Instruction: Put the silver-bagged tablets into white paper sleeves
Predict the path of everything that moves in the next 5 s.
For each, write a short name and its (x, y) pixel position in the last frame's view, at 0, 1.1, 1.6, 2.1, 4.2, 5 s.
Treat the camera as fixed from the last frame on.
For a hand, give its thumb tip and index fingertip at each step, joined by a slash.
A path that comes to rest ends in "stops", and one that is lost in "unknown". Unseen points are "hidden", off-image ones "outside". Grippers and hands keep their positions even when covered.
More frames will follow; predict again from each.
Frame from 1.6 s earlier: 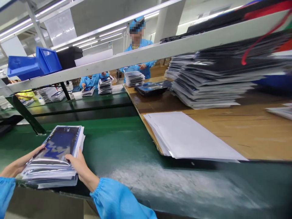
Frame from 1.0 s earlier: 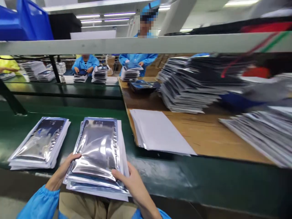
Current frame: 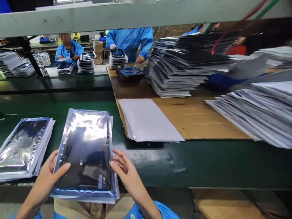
silver-bagged tablet: (86, 155) hidden hidden (120, 190) outside outside
white paper sleeve: hidden (87, 150) (87, 147) (84, 153) outside outside
left hand: (70, 163)/(67, 152) (79, 159)/(75, 156) (76, 169)/(81, 162) (67, 193)/(69, 177) outside outside

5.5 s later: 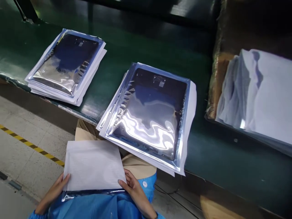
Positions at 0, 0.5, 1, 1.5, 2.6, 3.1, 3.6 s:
silver-bagged tablet: (94, 193) (101, 188) (112, 189) (89, 187) hidden hidden hidden
white paper sleeve: (94, 166) (95, 164) (98, 170) (93, 164) (182, 132) outside outside
silver-bagged tablet: (149, 114) (149, 114) (149, 114) (149, 114) (149, 114) (149, 114) (124, 109)
left hand: (70, 171)/(73, 170) (69, 152)/(71, 155) (73, 170)/(73, 174) (74, 181)/(64, 167) unknown
right hand: (120, 180)/(118, 170) (120, 182)/(118, 176) (122, 182)/(125, 186) (119, 174)/(117, 172) (274, 203)/(207, 138) outside (180, 129)/(179, 117)

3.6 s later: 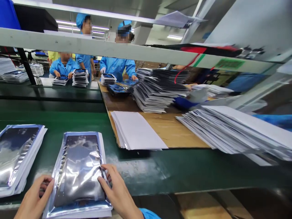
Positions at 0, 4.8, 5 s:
silver-bagged tablet: (80, 172) outside outside
left hand: (54, 182)/(52, 181) outside outside
right hand: (103, 179)/(100, 169) outside outside

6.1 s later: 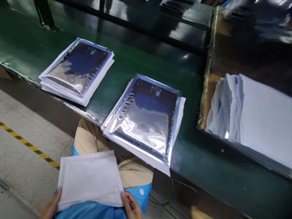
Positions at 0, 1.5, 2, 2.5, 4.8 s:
white paper sleeve: (90, 179) (71, 158) outside outside (291, 117)
right hand: (122, 193)/(119, 198) (100, 208)/(95, 178) outside outside unknown

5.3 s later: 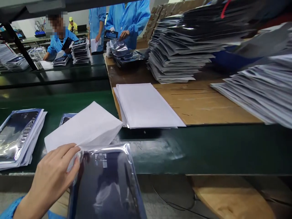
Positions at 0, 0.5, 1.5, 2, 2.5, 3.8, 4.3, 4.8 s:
silver-bagged tablet: hidden (105, 172) (101, 174) outside outside outside outside outside
white paper sleeve: (84, 132) (73, 140) (67, 147) (66, 164) (48, 215) outside outside outside
left hand: (75, 159)/(79, 149) (57, 178)/(64, 165) (52, 193)/(55, 194) outside/(39, 211) outside outside outside outside

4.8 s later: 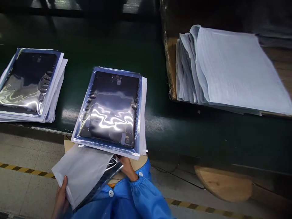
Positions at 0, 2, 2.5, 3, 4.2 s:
white paper sleeve: (82, 172) (59, 175) outside outside outside
silver-bagged tablet: (110, 109) (110, 109) (110, 109) (110, 109) (143, 112)
right hand: (113, 154)/(110, 149) outside/(72, 174) unknown

